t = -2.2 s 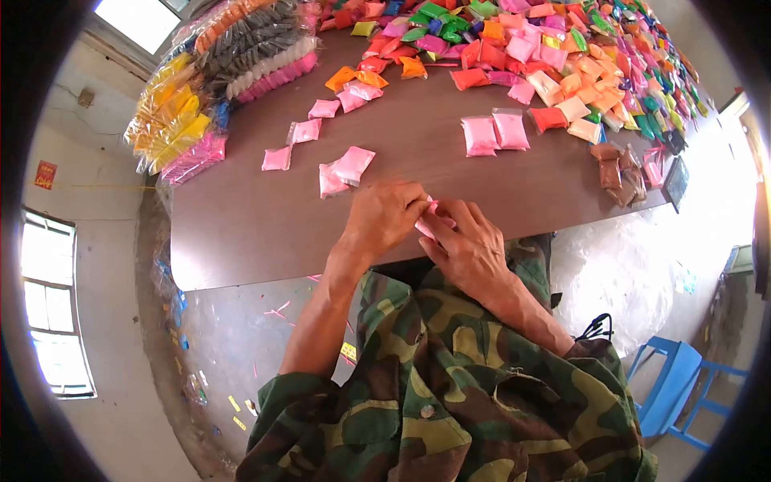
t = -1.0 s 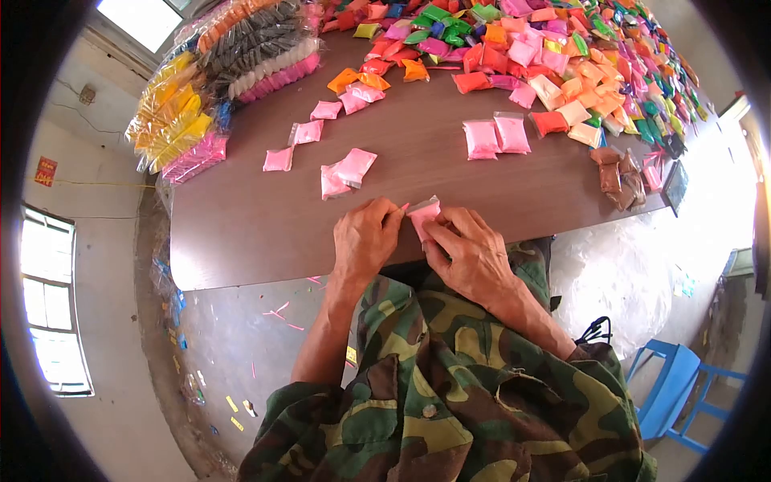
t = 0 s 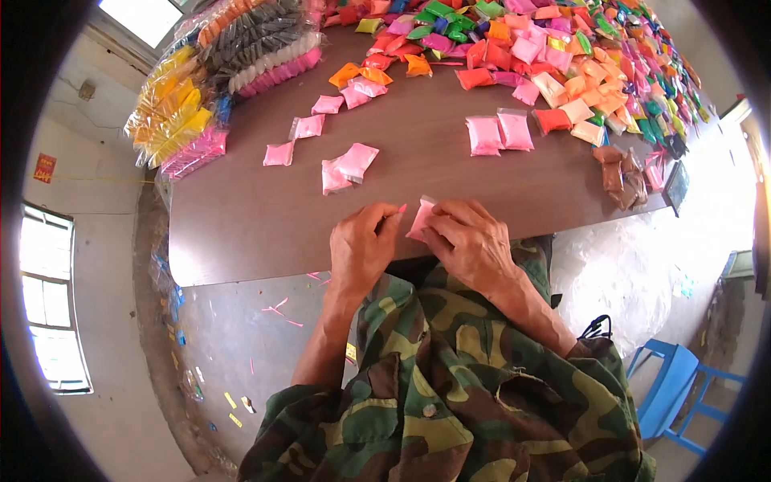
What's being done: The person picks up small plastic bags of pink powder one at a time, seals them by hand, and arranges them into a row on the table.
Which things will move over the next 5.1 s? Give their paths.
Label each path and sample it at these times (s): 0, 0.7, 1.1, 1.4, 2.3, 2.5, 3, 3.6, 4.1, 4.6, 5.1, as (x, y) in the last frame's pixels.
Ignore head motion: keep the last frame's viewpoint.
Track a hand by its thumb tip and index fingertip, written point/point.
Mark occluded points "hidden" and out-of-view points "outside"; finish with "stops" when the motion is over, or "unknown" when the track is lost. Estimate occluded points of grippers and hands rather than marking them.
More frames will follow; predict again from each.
small bag of pink powder: (423, 221) (420, 224) (419, 222) (420, 221) (421, 221) (421, 217) (420, 221) (421, 219) (420, 221) (438, 209) (438, 208)
small pink stick tool: (402, 208) (391, 217) (395, 216) (401, 219) (418, 226) (422, 227) hidden hidden (391, 214) (372, 210) (372, 210)
left hand: (398, 216)/(392, 210) (386, 224)/(386, 221) (395, 229)/(394, 227) (397, 232)/(396, 229) (402, 231)/(399, 230) (410, 234)/(407, 234) (401, 228)/(399, 231) (404, 227)/(400, 228) (383, 222)/(382, 220) (368, 217)/(363, 217) (368, 216)/(363, 216)
right hand: (432, 231)/(434, 226) (431, 235)/(430, 224) (431, 232)/(431, 224) (432, 228)/(432, 222) (434, 226)/(435, 221) (434, 228)/(435, 221) (433, 229)/(432, 220) (434, 228)/(436, 221) (434, 227)/(434, 221) (404, 275)/(405, 220) (408, 275)/(404, 222)

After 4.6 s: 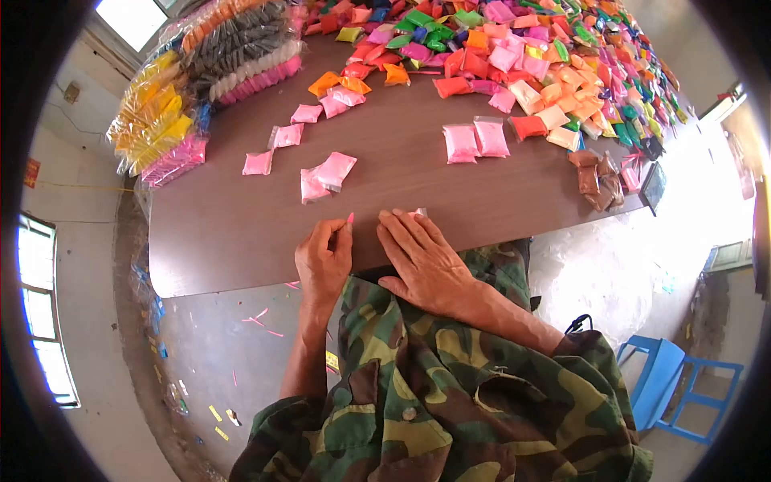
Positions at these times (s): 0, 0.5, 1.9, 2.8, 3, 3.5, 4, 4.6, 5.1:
small bag of pink powder: (416, 216) (415, 215) (419, 160) (429, 147) stops
small bag of pink powder: (335, 170) (335, 170) (335, 170) (335, 170) (335, 170) (331, 175) (387, 205) (392, 211) (392, 213)
right hand: (384, 282)/(384, 228) (387, 281)/(383, 230) (429, 178)/(422, 173) (440, 166)/(431, 152) (411, 184)/(402, 166) (341, 187)/(323, 169) (383, 221)/(384, 202) (390, 229)/(383, 211) (381, 249)/(382, 212)

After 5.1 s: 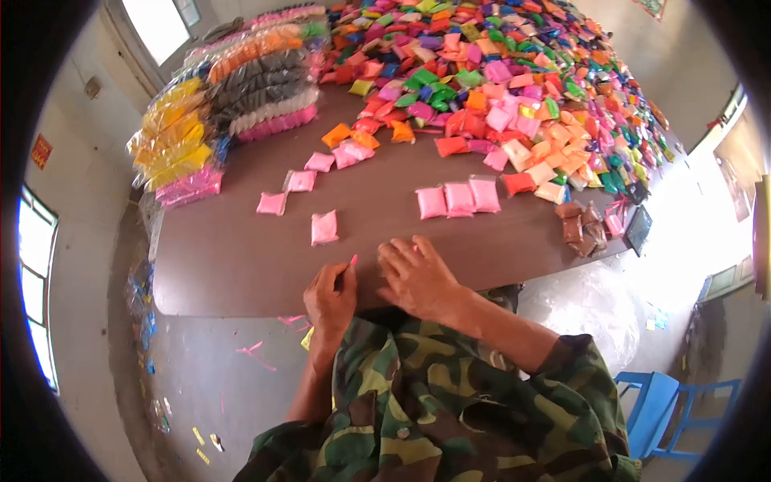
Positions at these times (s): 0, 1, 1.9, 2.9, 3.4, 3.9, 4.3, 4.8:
small pink stick tool: (354, 259) (358, 251) (360, 251) (362, 251) (364, 251) (371, 253) hidden hidden
left hand: (349, 267)/(344, 267) (353, 256)/(351, 262) (357, 254)/(350, 263) (359, 254)/(352, 261) (361, 257)/(354, 262) (365, 258)/(359, 258) (372, 258)/(365, 261) (383, 243)/(376, 246)
right hand: (382, 291)/(385, 259) (395, 290)/(390, 262) (392, 295)/(391, 263) (394, 299)/(395, 265) (395, 300)/(394, 261) (393, 298)/(387, 263) (392, 291)/(388, 261) (393, 288)/(389, 261)

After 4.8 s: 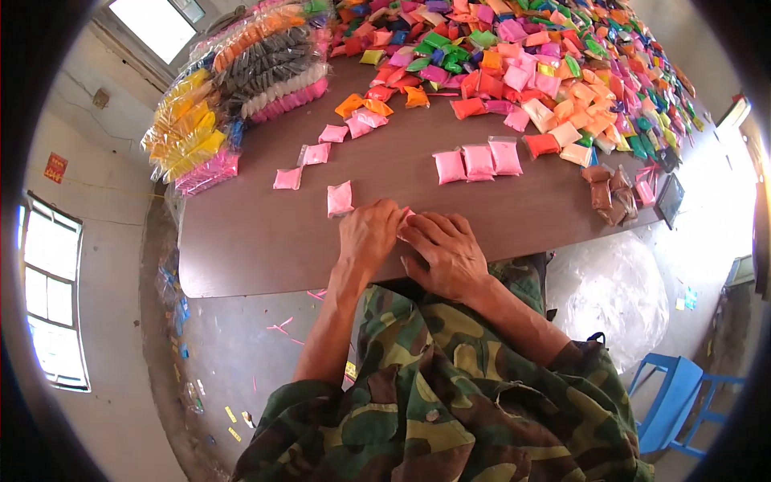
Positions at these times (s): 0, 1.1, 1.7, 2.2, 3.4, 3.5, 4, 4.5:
small pink stick tool: hidden hidden hidden hidden (413, 242) (409, 240) (391, 231) (389, 235)
left hand: (400, 211)/(392, 214) (387, 233)/(382, 238) (388, 228)/(381, 233) (394, 232)/(388, 233) (400, 242)/(395, 243) (396, 237)/(391, 237) (386, 237)/(380, 237) (384, 241)/(381, 243)
right hand: (410, 258)/(405, 229) (410, 254)/(407, 232) (413, 254)/(408, 233) (411, 253)/(412, 231) (420, 249)/(423, 237) (419, 248)/(422, 236) (422, 246)/(424, 238) (426, 246)/(420, 233)

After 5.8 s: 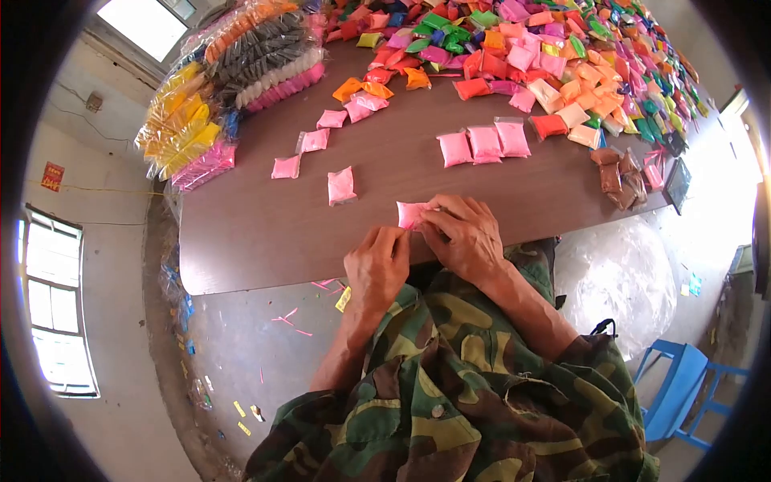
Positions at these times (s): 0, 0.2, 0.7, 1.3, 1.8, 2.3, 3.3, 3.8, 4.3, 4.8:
small pink stick tool: (388, 221) (387, 220) (388, 214) (394, 202) (398, 192) (394, 196) (385, 204) (382, 211) stops
left hand: (402, 232)/(396, 236) (385, 227)/(382, 232) (385, 220)/(379, 223) (392, 205)/(386, 210) (393, 195)/(385, 200) (400, 197)/(391, 201) (382, 211)/(375, 215) (376, 218)/(370, 220) stops
right hand: (426, 226)/(427, 216) (426, 225)/(427, 217) (422, 225)/(428, 216) (423, 226)/(420, 208) (421, 226)/(422, 213) (422, 228)/(421, 211) (421, 226)/(426, 211) (443, 218)/(438, 204) (421, 242)/(416, 214) (428, 223)/(421, 207)

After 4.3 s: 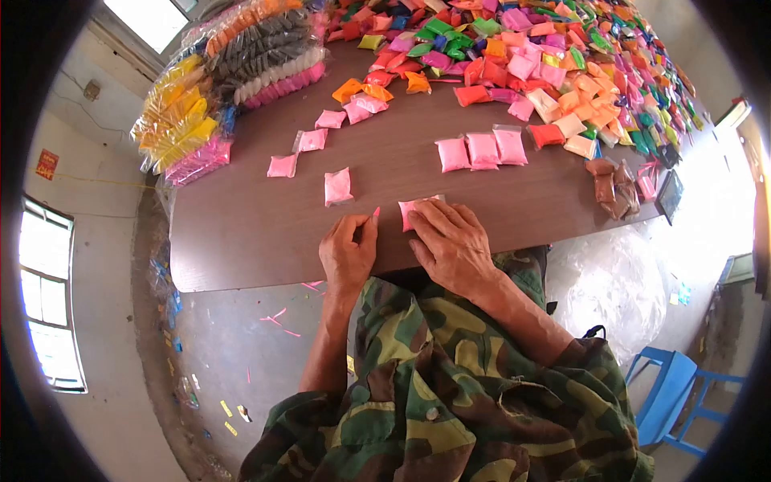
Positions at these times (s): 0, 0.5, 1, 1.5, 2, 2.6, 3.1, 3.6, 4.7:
small bag of pink powder: (417, 213) (416, 211) (441, 156) (453, 149) (450, 147) (452, 147) stops
right hand: (417, 246)/(413, 217) (425, 227)/(419, 211) (462, 165)/(445, 154) (476, 159)/(463, 150) (452, 170)/(448, 147) (452, 177)/(447, 146) (503, 151)/(510, 128) (507, 150)/(515, 131) (516, 154)/(517, 140)

